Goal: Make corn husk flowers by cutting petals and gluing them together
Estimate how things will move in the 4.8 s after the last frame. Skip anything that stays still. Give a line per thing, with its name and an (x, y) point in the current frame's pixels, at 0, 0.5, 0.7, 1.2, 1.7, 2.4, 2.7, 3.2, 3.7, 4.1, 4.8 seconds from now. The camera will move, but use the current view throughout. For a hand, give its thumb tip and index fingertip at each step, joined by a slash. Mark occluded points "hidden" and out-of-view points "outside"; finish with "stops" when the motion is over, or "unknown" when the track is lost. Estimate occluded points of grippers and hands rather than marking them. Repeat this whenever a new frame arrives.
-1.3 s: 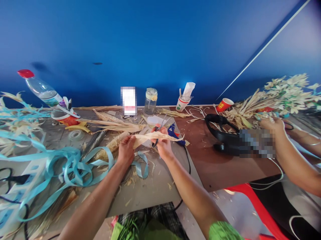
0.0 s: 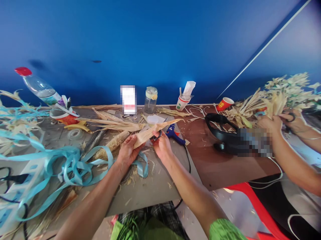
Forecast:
pale corn husk piece: (146, 135) (146, 134) (145, 134) (144, 134) (141, 131) (143, 134) (143, 135) (144, 135) (144, 135) (144, 136) (137, 129)
left hand: (137, 136)/(135, 137) (136, 135)/(134, 137) (135, 135)/(133, 137) (134, 133)/(134, 135) (130, 132)/(130, 135) (132, 133)/(135, 134) (132, 134)/(134, 133) (135, 136)/(138, 130) (136, 137)/(138, 133) (136, 136)/(138, 132) (131, 134)/(128, 131)
right hand: (154, 132)/(156, 130) (153, 132)/(156, 131) (153, 132)/(156, 131) (153, 133)/(156, 132) (158, 129)/(157, 129) (146, 136)/(150, 133) (147, 137)/(150, 135) (149, 135)/(152, 132) (150, 134)/(153, 130) (150, 134)/(153, 130) (153, 135)/(152, 131)

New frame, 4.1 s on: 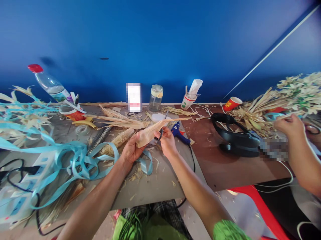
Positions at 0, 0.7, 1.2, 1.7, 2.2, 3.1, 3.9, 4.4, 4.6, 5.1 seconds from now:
pale corn husk piece: (149, 133) (142, 127) (139, 125) (142, 129) (143, 131) stops
black-handled scissors: (161, 132) (161, 129) (160, 136) (156, 142) (154, 141) stops
left hand: (141, 133)/(143, 130) (136, 131)/(134, 128) (133, 130)/(130, 129) (137, 131)/(135, 131) stops
right hand: (156, 132)/(159, 128) (158, 133)/(157, 129) (159, 143)/(157, 138) (153, 148)/(152, 142) (151, 147)/(152, 143) (151, 147)/(151, 143) (150, 148)/(151, 145) (152, 147)/(151, 143) (153, 146)/(152, 143) (153, 146)/(153, 145)

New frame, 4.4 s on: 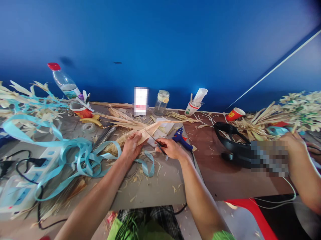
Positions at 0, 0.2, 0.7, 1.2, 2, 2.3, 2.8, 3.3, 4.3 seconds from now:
pale corn husk piece: (147, 133) (147, 133) (146, 134) (145, 137) (145, 138) (147, 139) (152, 143) (157, 141) (153, 147)
black-handled scissors: (157, 143) (157, 143) (157, 142) (155, 141) (155, 141) (158, 139) (161, 135) (167, 132) (167, 132)
left hand: (143, 133)/(141, 133) (143, 133)/(141, 133) (143, 133)/(141, 134) (144, 134)/(143, 135) (145, 135)/(144, 135) (147, 136)/(147, 136) (152, 139)/(152, 136) (151, 140)/(149, 139) (153, 143)/(152, 141)
right hand: (155, 149)/(154, 145) (156, 149)/(155, 146) (156, 149)/(156, 148) (155, 148)/(155, 146) (153, 148)/(153, 145) (154, 143)/(155, 141) (155, 140)/(158, 133) (165, 135)/(165, 133) (161, 137)/(164, 128)

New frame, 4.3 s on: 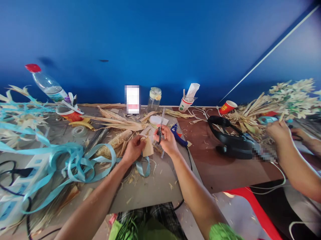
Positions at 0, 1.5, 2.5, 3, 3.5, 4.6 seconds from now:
pale corn husk piece: (147, 147) (147, 147) (138, 140) stops
black-handled scissors: (160, 130) (155, 133) (153, 143) (153, 143) stops
left hand: (147, 142)/(146, 140) (152, 143)/(149, 147) (142, 135)/(140, 138) (142, 137)/(142, 139) stops
right hand: (155, 136)/(158, 127) (151, 139)/(151, 133) (153, 151)/(152, 145) (153, 151)/(151, 144) (153, 150)/(151, 146) (150, 149)/(150, 148)

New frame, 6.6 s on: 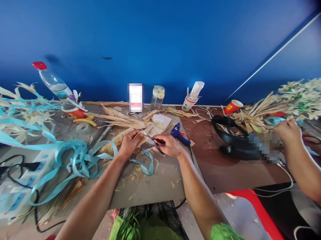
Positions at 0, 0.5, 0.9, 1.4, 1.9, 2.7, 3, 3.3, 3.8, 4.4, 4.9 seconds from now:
pale corn husk piece: (142, 139) (141, 139) (142, 138) (143, 139) (143, 139) (148, 142) (148, 138) (151, 133) (145, 136) (150, 135) (148, 134)
black-handled scissors: (154, 140) (153, 139) (152, 139) (152, 139) (152, 139) (156, 135) (158, 133) (164, 128) (157, 131) (160, 131) (157, 132)
left hand: (145, 134)/(144, 136) (143, 134)/(142, 137) (142, 134)/(142, 136) (144, 135)/(143, 137) (143, 135)/(142, 137) (150, 140)/(150, 141) (149, 139)/(147, 134) (148, 137)/(152, 134) (147, 136)/(148, 134) (150, 139)/(148, 138) (145, 135)/(145, 136)
right hand: (154, 148)/(152, 142) (152, 147)/(151, 141) (152, 146)/(149, 140) (151, 147)/(149, 142) (151, 146)/(150, 143) (152, 141)/(153, 132) (154, 137)/(155, 130) (159, 132)/(161, 126) (154, 135)/(156, 128) (155, 134)/(157, 129) (153, 136)/(153, 133)

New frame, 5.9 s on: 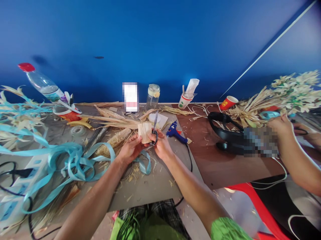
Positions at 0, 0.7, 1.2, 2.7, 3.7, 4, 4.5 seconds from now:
pale corn husk piece: (145, 132) (145, 133) (140, 137) (147, 135) (146, 131) stops
right hand: (149, 134)/(150, 131) (147, 137)/(150, 131) (145, 138)/(149, 131) (153, 133)/(157, 126) (149, 137)/(151, 129) stops

